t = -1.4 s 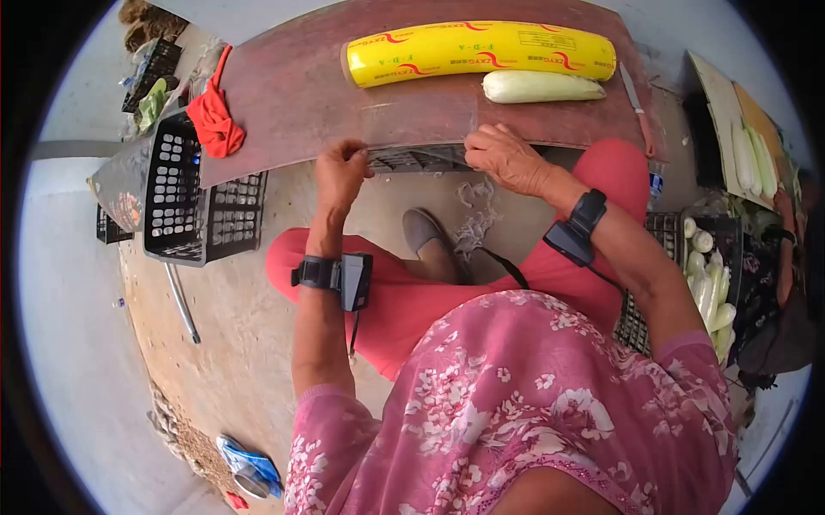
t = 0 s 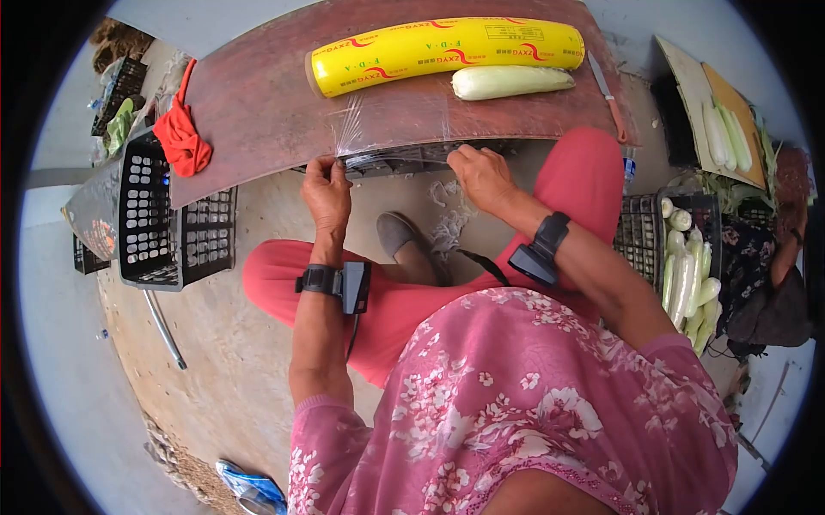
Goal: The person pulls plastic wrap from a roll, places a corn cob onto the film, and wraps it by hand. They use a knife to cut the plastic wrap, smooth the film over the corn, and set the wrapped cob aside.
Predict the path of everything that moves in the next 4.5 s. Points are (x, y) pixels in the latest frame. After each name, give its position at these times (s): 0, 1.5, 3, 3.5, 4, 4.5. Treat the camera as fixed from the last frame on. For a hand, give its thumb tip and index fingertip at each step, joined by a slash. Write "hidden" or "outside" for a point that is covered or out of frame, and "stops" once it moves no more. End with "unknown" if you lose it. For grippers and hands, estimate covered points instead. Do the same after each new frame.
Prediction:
whitish corn cob: hidden hidden (693, 105) (369, 114) (374, 130) (375, 128)
left hand: (338, 160)/(337, 161) (334, 161)/(331, 164) (333, 165)/(331, 167) (338, 161)/(336, 163) (333, 164)/(332, 169) (316, 151)/(313, 154)
right hand: (461, 169)/(458, 166) (513, 152)/(499, 152) (696, 125)/(689, 121) (420, 129)/(411, 87) (422, 139)/(406, 104) (423, 135)/(404, 100)

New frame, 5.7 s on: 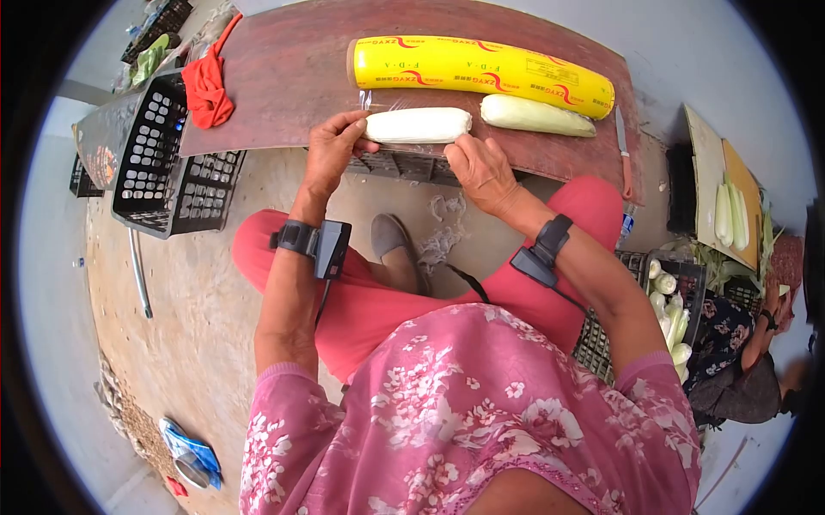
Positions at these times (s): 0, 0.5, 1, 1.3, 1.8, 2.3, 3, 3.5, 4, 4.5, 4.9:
left hand: (361, 121)/(370, 114) (362, 121)/(370, 115) (362, 120)/(371, 114) (362, 119)/(370, 114) (361, 121)/(370, 115) (391, 139)/(379, 114) (384, 120)/(378, 111) (390, 137)/(377, 113) (390, 137)/(378, 113) (388, 137)/(379, 114) (382, 128)/(377, 114)
right hand: (458, 163)/(456, 158) (461, 159)/(460, 156) (456, 163)/(448, 152) (459, 163)/(455, 161) (461, 142)/(466, 135) (463, 126)/(473, 125) (462, 108)/(472, 113) (467, 118)/(474, 123) (457, 144)/(461, 134) (456, 124)/(465, 118) (458, 116)/(467, 113)

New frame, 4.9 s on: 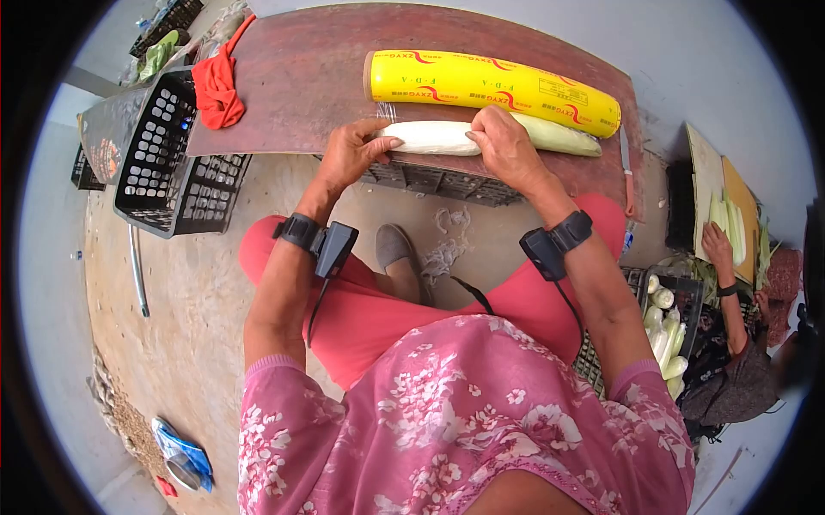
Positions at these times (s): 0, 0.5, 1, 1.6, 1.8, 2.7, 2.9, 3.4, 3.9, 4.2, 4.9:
left hand: (397, 141)/(391, 125) (394, 130)/(392, 123) (363, 119)/(363, 119) (385, 137)/(381, 122) (387, 137)/(382, 128) (367, 121)/(370, 115) (371, 125)/(371, 124) (364, 129)/(365, 127) (395, 142)/(407, 118) (447, 170)/(435, 119) (448, 156)/(428, 120)
right hand: (472, 133)/(481, 130) (473, 123)/(460, 110) (467, 120)/(457, 114) (465, 120)/(458, 117) (465, 121)/(456, 116) (463, 126)/(458, 123) (463, 123)/(453, 116) (461, 124)/(456, 121) (461, 123)/(457, 121) (461, 124)/(456, 120) (525, 108)/(518, 94)

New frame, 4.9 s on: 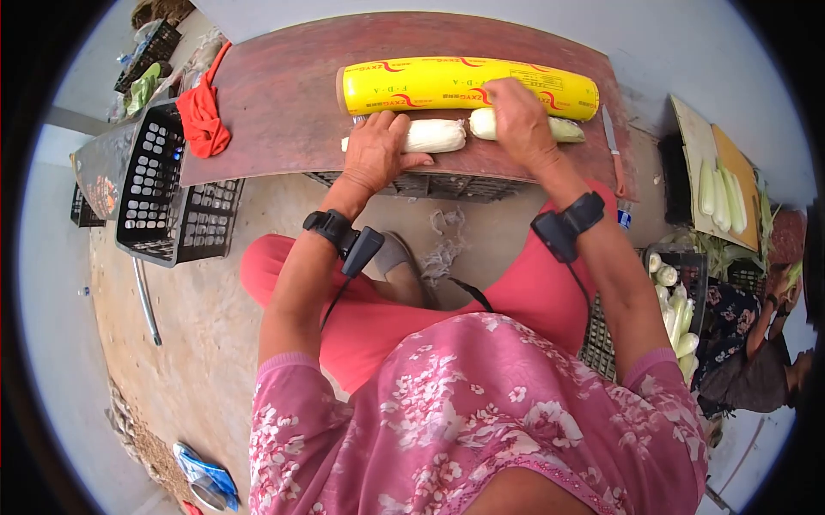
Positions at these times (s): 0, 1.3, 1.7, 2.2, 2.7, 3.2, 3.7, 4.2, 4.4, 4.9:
knife with pinkish-red handle: (614, 151) (614, 151) (614, 151) (614, 151) (614, 151) (614, 151) (614, 152) (628, 160) (633, 153) (507, 161)
left hand: (428, 160)/(405, 126) (430, 165)/(439, 123) (441, 167)/(425, 112) (444, 156)/(425, 113) (441, 153)/(427, 114) (438, 154)/(425, 116) (434, 154)/(423, 104) (429, 153)/(438, 111) stops
right hand: (497, 101)/(487, 89) (432, 144)/(427, 121) (431, 151)/(431, 123) (455, 146)/(454, 98) (497, 145)/(487, 89) (509, 137)/(502, 93) (616, 164)/(630, 160) (629, 170)/(633, 172) (634, 173)/(637, 166) (519, 192)/(516, 157)

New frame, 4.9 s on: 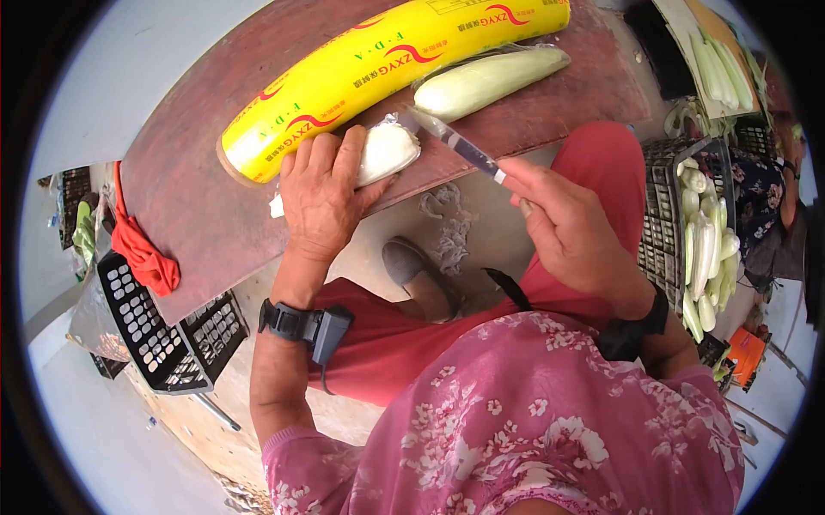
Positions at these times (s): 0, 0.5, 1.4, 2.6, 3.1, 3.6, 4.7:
whitish corn cob: (351, 167) (342, 161) (341, 159) (339, 161) (340, 163) (336, 165) (328, 171)
knife with pinkish-red handle: (498, 174) (483, 164) (440, 143) (622, 61) (617, 74) stops
right hand: (527, 206)/(508, 162) (511, 201)/(491, 152) (465, 194)/(452, 140) (626, 72)/(621, 64) (562, 87)/(551, 76) (387, 113)/(384, 103) (370, 160)/(359, 133)

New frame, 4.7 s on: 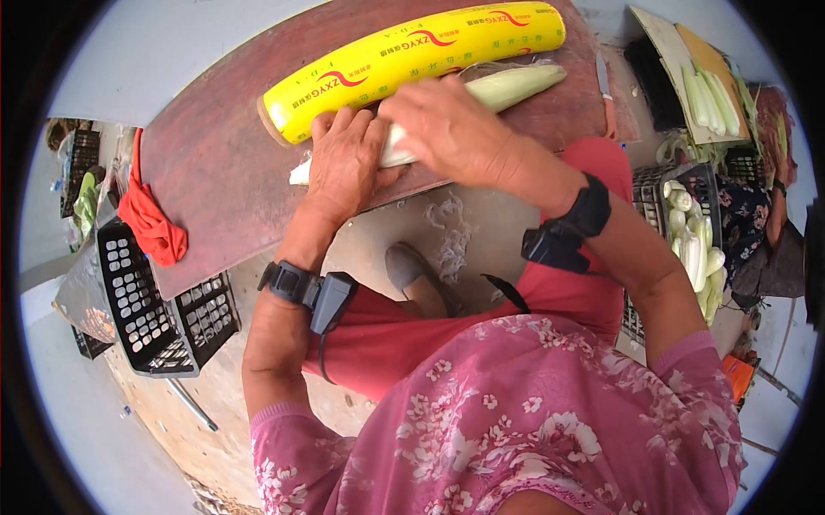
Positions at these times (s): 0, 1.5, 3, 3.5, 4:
pale green corn cob: (501, 89) (501, 89) (501, 89) (507, 96) (516, 115)
left hand: (399, 166)/(387, 125) (365, 179)/(354, 143) (375, 168)/(364, 120) (373, 169)/(370, 120) (367, 169)/(368, 114)
right hand: (403, 145)/(399, 119) (410, 149)/(393, 122) (406, 152)/(393, 120) (409, 76)/(388, 36) (410, 62)/(382, 29)

